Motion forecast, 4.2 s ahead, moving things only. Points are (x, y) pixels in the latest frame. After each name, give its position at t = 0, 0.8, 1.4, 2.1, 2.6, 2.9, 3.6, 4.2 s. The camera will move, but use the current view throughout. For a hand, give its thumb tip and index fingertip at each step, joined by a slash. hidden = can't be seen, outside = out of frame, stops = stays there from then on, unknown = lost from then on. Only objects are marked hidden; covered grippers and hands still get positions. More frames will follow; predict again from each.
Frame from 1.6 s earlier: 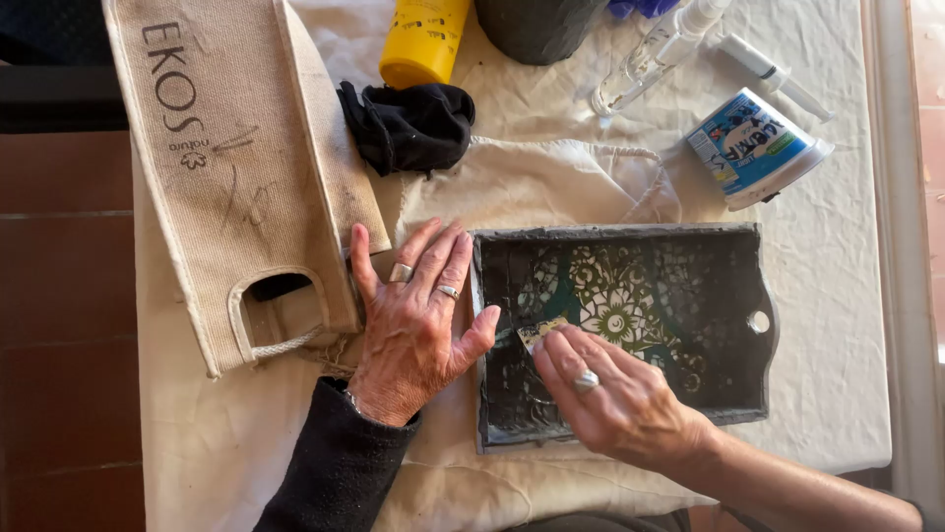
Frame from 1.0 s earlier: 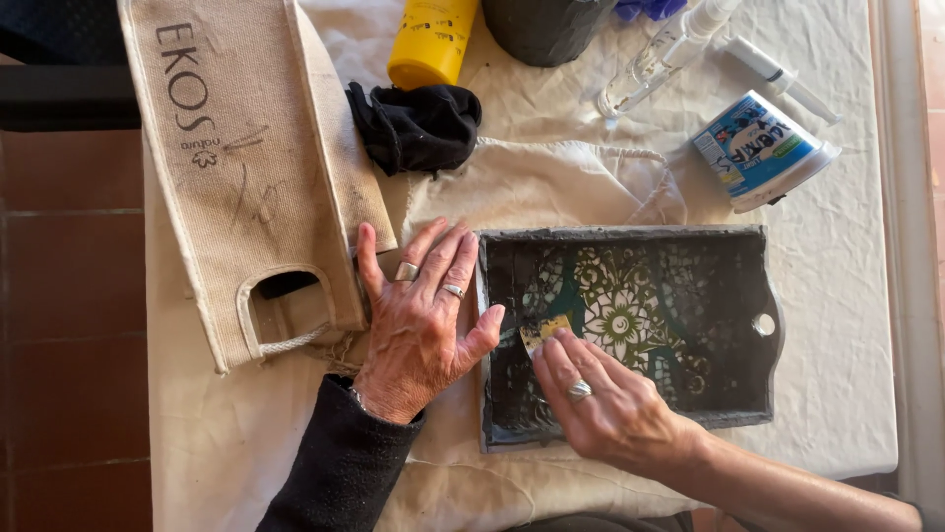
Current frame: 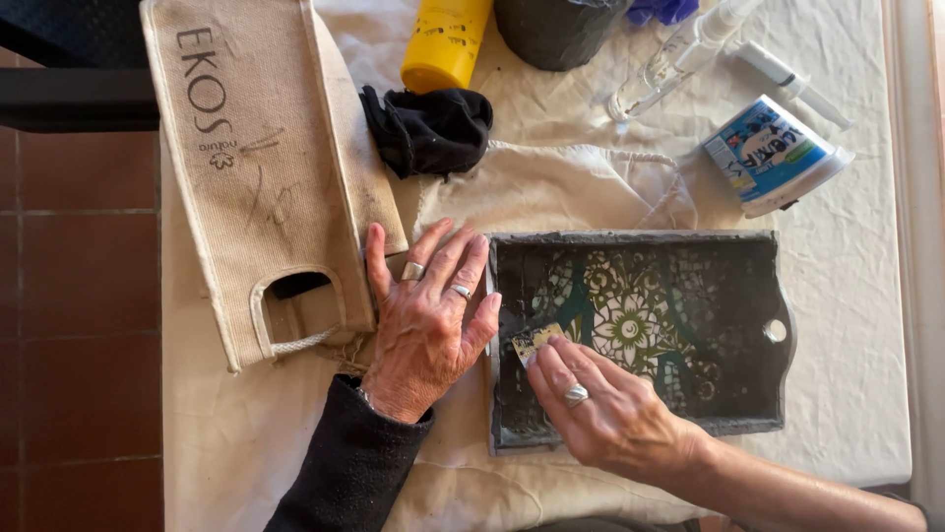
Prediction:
small yellow plastic scraper card: (539, 346) (526, 332) (523, 341) (521, 320) (570, 333) (558, 330) (564, 342) (549, 340)
right hand: (548, 380)/(538, 356) (536, 366)/(521, 342) (528, 379)/(517, 352) (536, 358)/(521, 332) (571, 334)/(572, 290) (564, 327)/(571, 309) (569, 339)/(577, 322) (550, 337)/(565, 321)

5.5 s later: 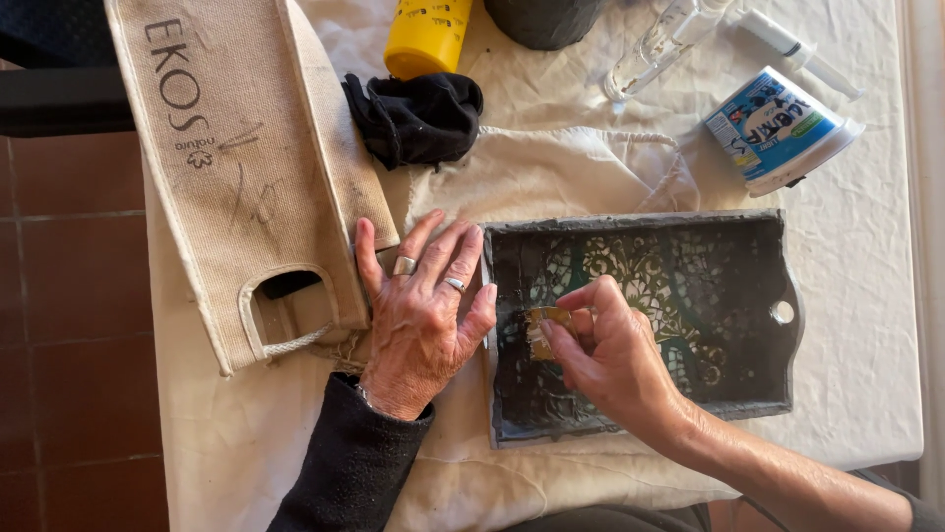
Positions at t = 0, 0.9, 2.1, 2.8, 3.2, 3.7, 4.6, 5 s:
small yellow plastic scraper card: (549, 332) (559, 337) (547, 334) (547, 322) (532, 316) (557, 323) (542, 324) (528, 318)
right hand: (551, 331)/(565, 316) (558, 337)/(572, 321) (546, 333)/(560, 320) (548, 319)/(563, 306) (530, 313)/(547, 300) (553, 318)/(569, 308) (542, 321)/(557, 309) (529, 317)/(541, 302)

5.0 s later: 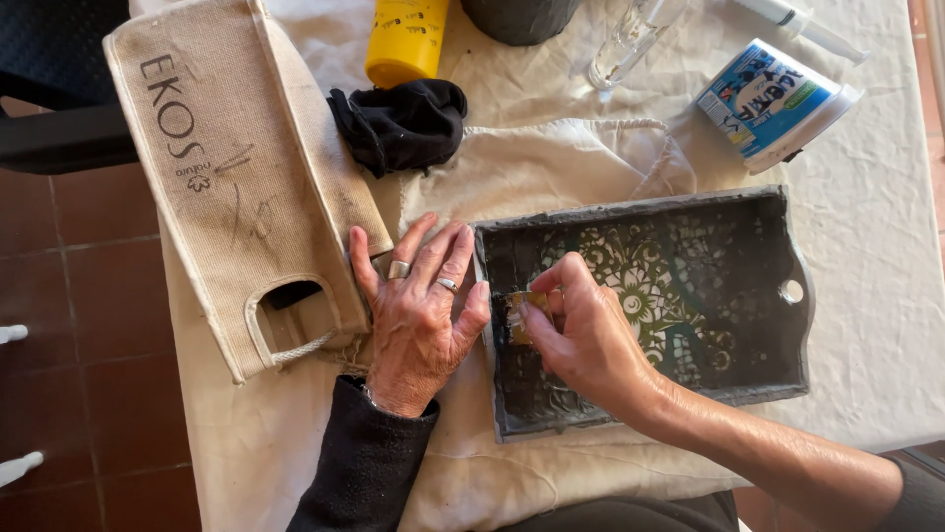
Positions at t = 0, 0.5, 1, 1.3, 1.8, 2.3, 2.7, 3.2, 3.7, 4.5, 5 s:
small yellow plastic scraper card: (529, 316) (550, 334) (540, 329) (524, 327) (536, 331) (521, 342) (524, 338) (516, 335) (515, 344) (512, 335) (513, 343)
right hand: (529, 314)/(541, 299) (549, 332)/(566, 319) (538, 324)/(552, 315) (525, 326)/(539, 303) (544, 345)/(530, 329) (538, 360)/(519, 352) (535, 362)/(518, 347) (528, 358)/(507, 343) (530, 365)/(510, 353) (523, 359)/(507, 344) (525, 367)/(510, 355)

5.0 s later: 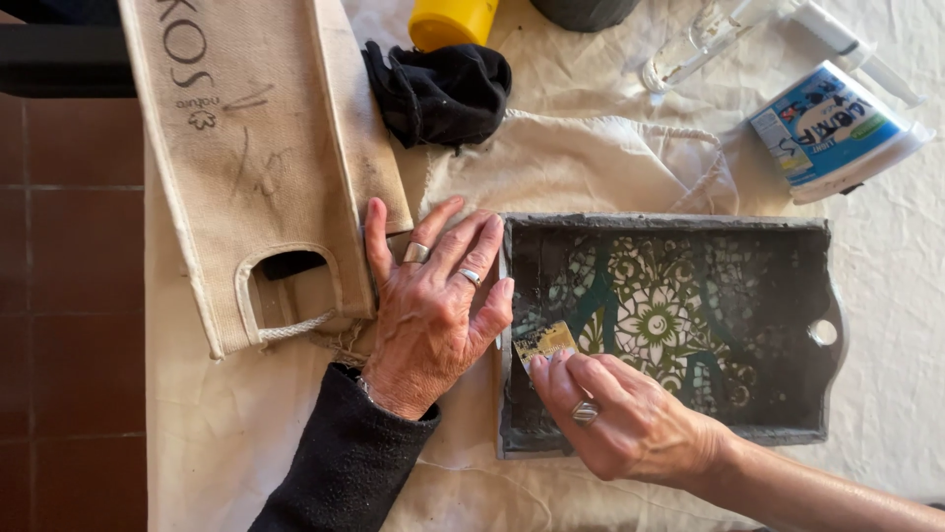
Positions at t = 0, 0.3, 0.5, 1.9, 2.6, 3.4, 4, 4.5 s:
small yellow plastic scraper card: (545, 347) (545, 351) (542, 346) (544, 340) (552, 344) (554, 312) (555, 302) (559, 294)
right hand: (554, 374)/(542, 360) (552, 380)/(539, 362) (549, 380)/(536, 360) (552, 378)/(532, 351) (563, 383)/(540, 355) (561, 351)/(545, 319) (559, 344)/(541, 310) (561, 332)/(544, 302)

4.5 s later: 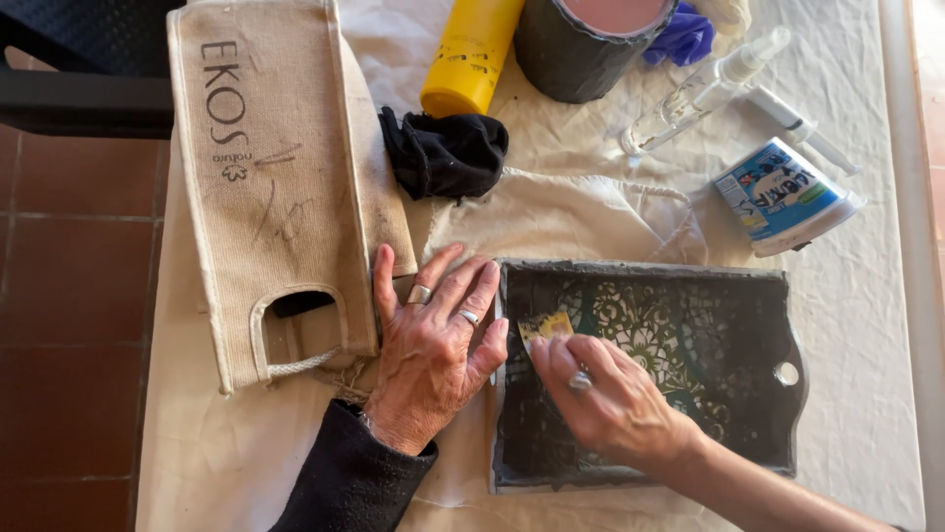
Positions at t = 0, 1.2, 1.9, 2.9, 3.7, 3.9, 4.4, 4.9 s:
small yellow plastic scraper card: (546, 332) (548, 346) (547, 346) (536, 338) (528, 325) (543, 350) (529, 357) (543, 332)
right hand: (549, 368)/(533, 340) (553, 379)/(538, 352) (558, 374)/(539, 352) (542, 371)/(529, 352) (533, 353)/(514, 329) (552, 375)/(531, 351) (529, 388)/(519, 363) (549, 359)/(532, 338)

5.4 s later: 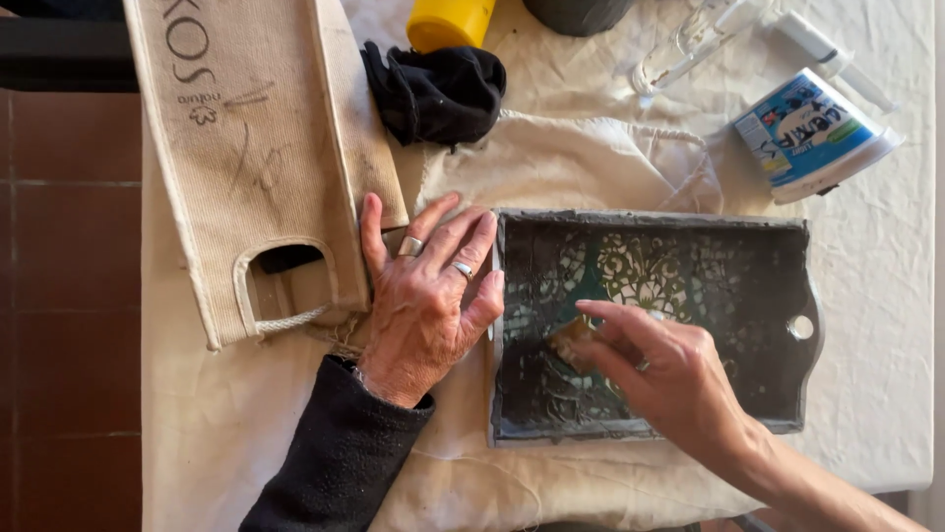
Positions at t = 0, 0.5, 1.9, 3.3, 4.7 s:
small yellow plastic scraper card: (571, 341) (565, 343) hidden (634, 391) (567, 371)
right hand: (585, 355)/(578, 310) (575, 348)/(568, 319) (583, 303)/(565, 292) (646, 395)/(665, 392) (586, 383)/(590, 374)

